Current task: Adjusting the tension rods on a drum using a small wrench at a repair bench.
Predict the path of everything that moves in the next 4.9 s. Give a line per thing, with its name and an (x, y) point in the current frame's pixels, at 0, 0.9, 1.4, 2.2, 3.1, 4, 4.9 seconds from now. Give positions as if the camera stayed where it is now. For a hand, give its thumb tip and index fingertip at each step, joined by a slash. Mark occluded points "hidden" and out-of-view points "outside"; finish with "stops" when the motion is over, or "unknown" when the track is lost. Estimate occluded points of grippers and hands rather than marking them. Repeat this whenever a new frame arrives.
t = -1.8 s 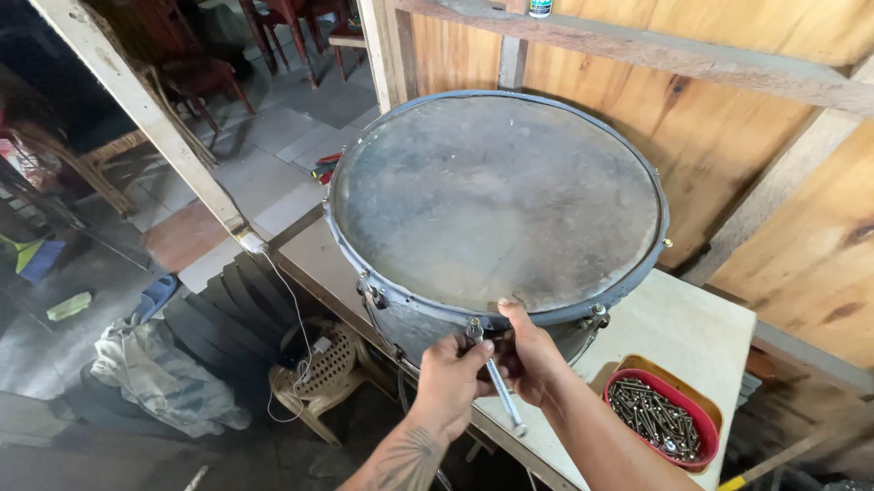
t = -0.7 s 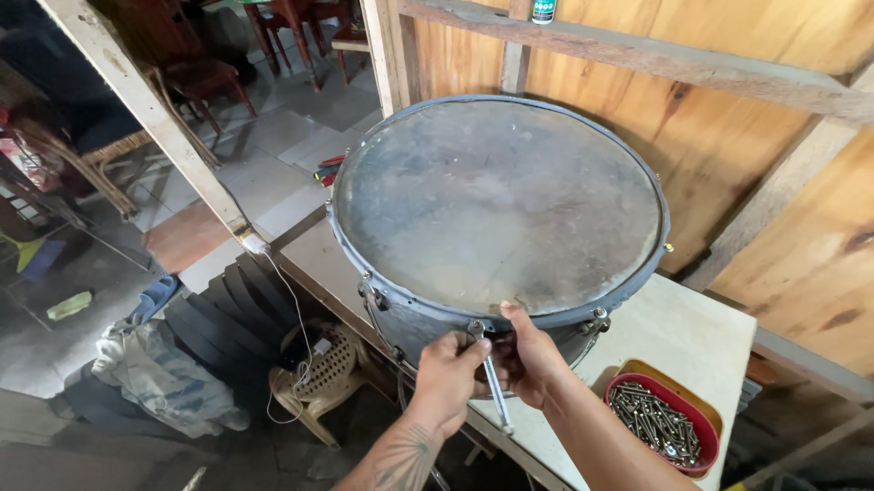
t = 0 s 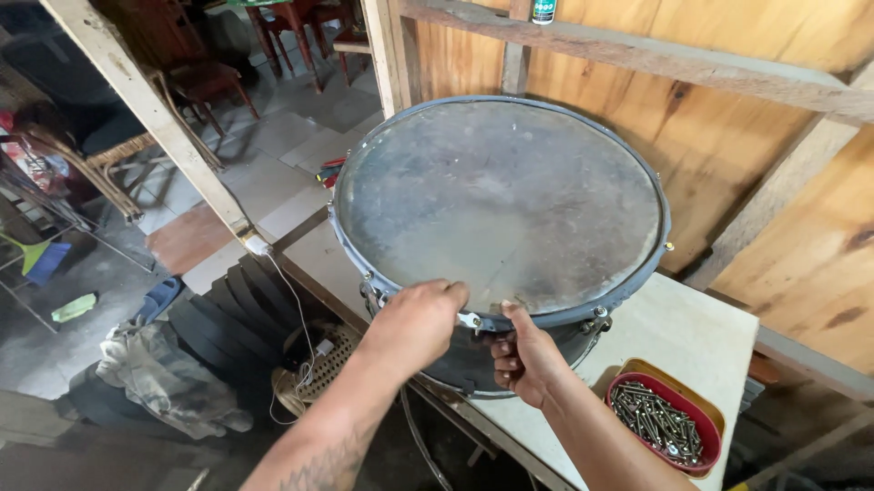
shiny silver wrench: (456, 318) (455, 323) (419, 325) (516, 368) (451, 318) (504, 375) (420, 310)
left hand: (424, 317)/(451, 313) (460, 330)/(456, 326) (427, 334)/(454, 325) (500, 336)/(501, 340) (449, 320)/(447, 319) (494, 344)/(498, 346) (429, 314)/(431, 310)
right hand: (505, 302)/(488, 341) (506, 300)/(488, 341) (505, 300)/(488, 340) (505, 304)/(490, 334) (505, 301)/(485, 339) (525, 297)/(502, 352) (522, 302)/(481, 340)

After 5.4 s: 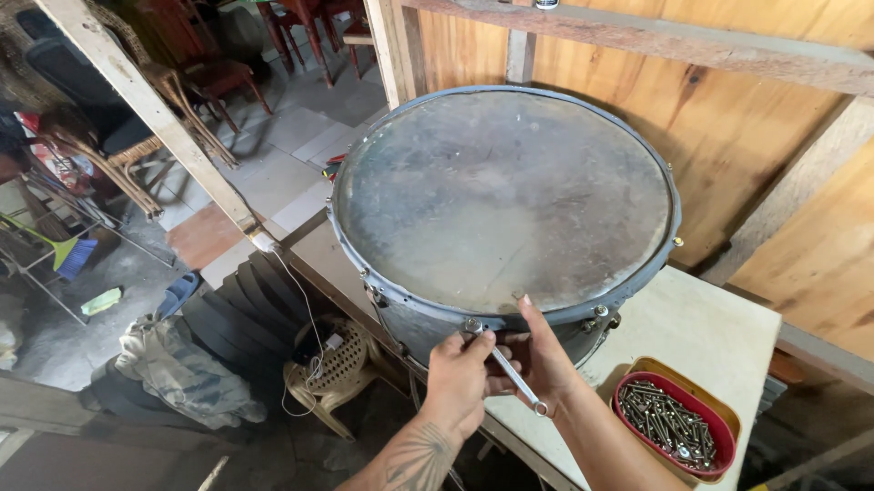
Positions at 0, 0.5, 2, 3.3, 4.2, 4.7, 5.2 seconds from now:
shiny silver wrench: (508, 368) (446, 311) hidden hidden hidden hidden hidden
left hand: (491, 333)/(500, 337) (449, 323)/(442, 307) (490, 373)/(510, 397) unknown
right hand: (524, 296)/(489, 338) (524, 299)/(483, 340) (523, 299)/(487, 339) (518, 310)/(474, 341) (573, 361)/(572, 304) stops

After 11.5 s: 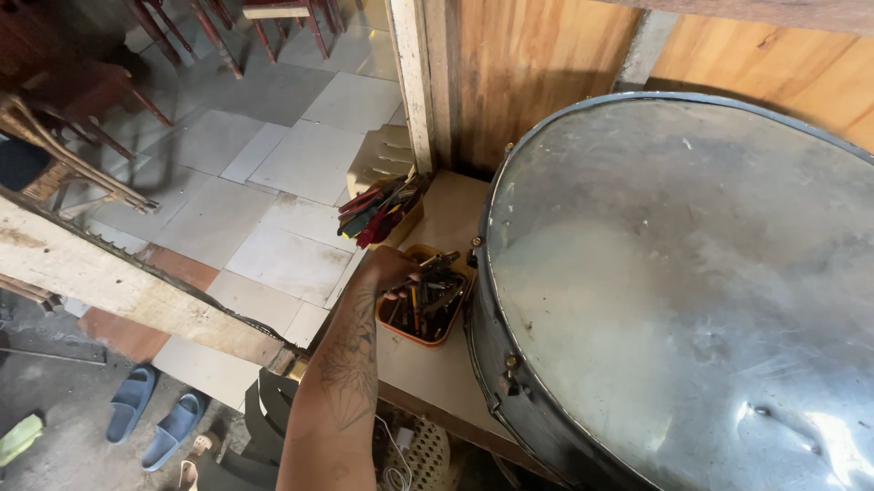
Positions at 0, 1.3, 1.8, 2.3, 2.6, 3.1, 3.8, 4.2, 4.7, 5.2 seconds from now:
dark gray open-end wrench: hidden hidden hidden (413, 324) (475, 400) outside outside outside outside outside
drum tension rod: hidden hidden hidden hidden (711, 431) (711, 431) (756, 476) (741, 475) (773, 486) (738, 468)
left hand: (420, 276)/(417, 276) (406, 309)/(406, 308) (399, 294)/(392, 293) (429, 313)/(427, 299) (501, 422)/(492, 400) outside outside outside outside outside

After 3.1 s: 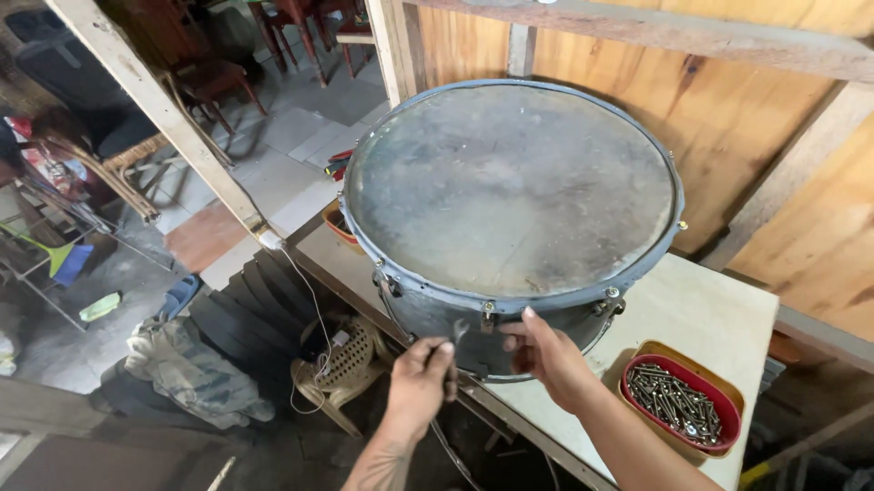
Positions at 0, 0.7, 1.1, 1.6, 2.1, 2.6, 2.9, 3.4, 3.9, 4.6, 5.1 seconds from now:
dark gray open-end wrench: (452, 345) (541, 368) (520, 363) (480, 328) (531, 371) (546, 362) (547, 360) (476, 320) (474, 331) (535, 368) (554, 354)
drum tension rod: (488, 308) (499, 327) (486, 323) (493, 320) (489, 321) (490, 320) (489, 322) (494, 319) stops
left hand: (447, 349)/(455, 350) (522, 341)/(527, 340) (525, 352)/(514, 346) (485, 341)/(484, 328) (523, 344)/(526, 352) (530, 335)/(539, 342) (526, 332)/(536, 339) (491, 336)/(477, 334) (477, 339)/(476, 327) (526, 342)/(528, 350) (530, 328)/(534, 340)
right hand: (528, 312)/(502, 330) (532, 298)/(521, 346) (533, 297)/(520, 345) (529, 298)/(508, 336) (533, 301)/(515, 339) (535, 302)/(528, 344) (535, 296)/(557, 348) (532, 297)/(514, 337) (532, 297)/(512, 341) (534, 299)/(519, 339) (533, 298)/(536, 341)

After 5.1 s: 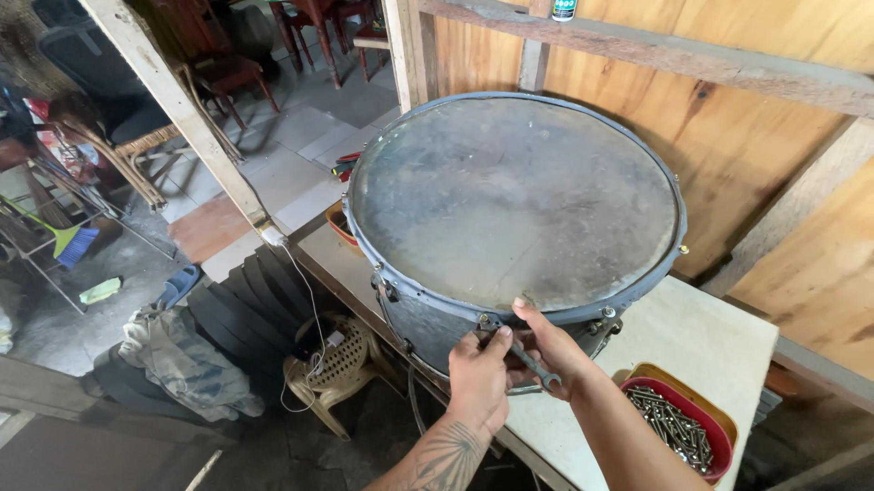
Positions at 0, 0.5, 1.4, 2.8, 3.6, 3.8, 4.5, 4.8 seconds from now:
dark gray open-end wrench: (523, 356) (502, 362) (432, 368) (506, 355) (507, 345) (473, 313) (460, 277) (485, 350)
left hand: (505, 327)/(506, 339) (501, 335)/(497, 339) (445, 366)/(442, 364) (506, 324)/(512, 335) (512, 333)/(507, 327) (477, 333)/(472, 325) (472, 291)/(470, 275) (492, 334)/(491, 332)
right hand: (517, 301)/(511, 342) (515, 302)/(504, 335) (516, 301)/(487, 338) (528, 292)/(502, 333) (529, 291)/(520, 318) (530, 289)/(501, 323) stops

